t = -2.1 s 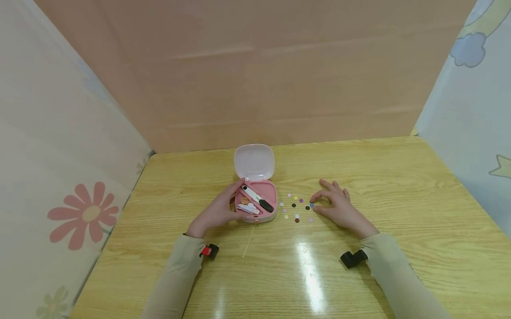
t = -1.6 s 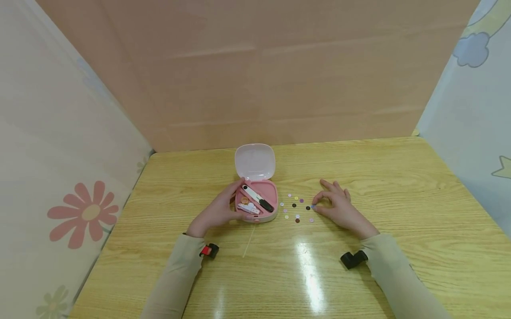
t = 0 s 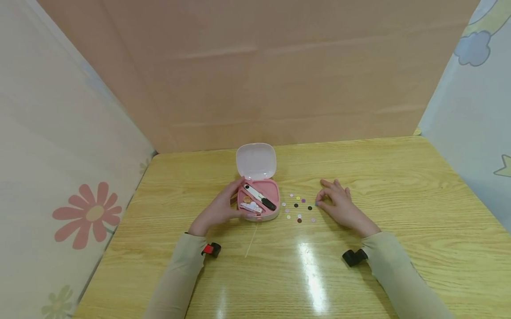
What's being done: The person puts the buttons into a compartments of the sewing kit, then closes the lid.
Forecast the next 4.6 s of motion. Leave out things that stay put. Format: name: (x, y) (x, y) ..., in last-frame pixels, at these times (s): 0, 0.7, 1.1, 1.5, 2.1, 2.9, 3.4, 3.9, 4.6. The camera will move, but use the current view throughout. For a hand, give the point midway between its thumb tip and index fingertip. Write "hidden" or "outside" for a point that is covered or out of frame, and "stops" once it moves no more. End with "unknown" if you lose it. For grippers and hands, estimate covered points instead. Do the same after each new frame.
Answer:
blue button: (317, 203) hidden hidden hidden hidden (273, 192) stops
right hand: (323, 205) (313, 196) (304, 190) (294, 187) (283, 191) (278, 193) (281, 192) (288, 190) (299, 189)

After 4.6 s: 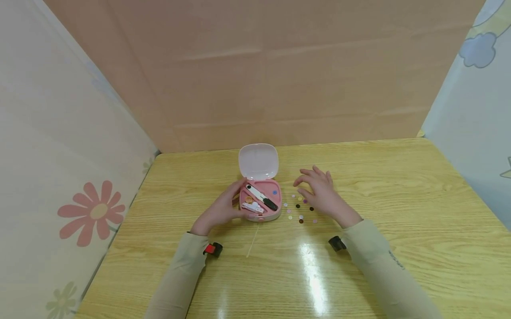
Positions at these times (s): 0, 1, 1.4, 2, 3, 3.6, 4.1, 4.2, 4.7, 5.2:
right hand: (301, 190) (318, 201) (320, 204) (322, 210) (320, 220) stops

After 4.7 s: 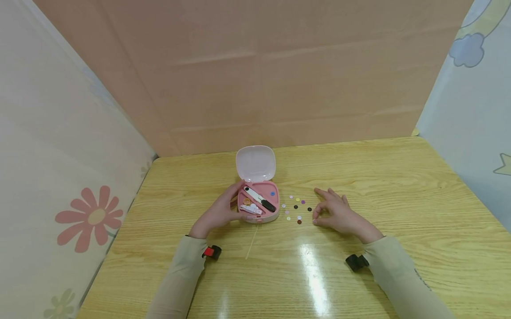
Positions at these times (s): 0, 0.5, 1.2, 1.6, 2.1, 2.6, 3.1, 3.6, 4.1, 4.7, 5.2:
light pink button: (313, 221) (314, 218) hidden hidden hidden hidden hidden hidden hidden hidden (274, 197)
right hand: (320, 224) (321, 221) (322, 218) (321, 217) (315, 209) (308, 204) (301, 198) (294, 195) (285, 196) (279, 196) (278, 197)

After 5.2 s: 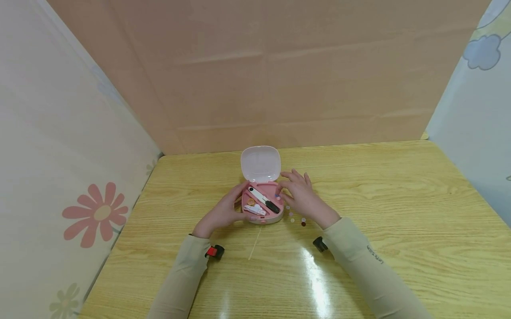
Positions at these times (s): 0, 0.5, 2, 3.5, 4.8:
right hand: (283, 198) (284, 198) (306, 199) (317, 207) (318, 214)

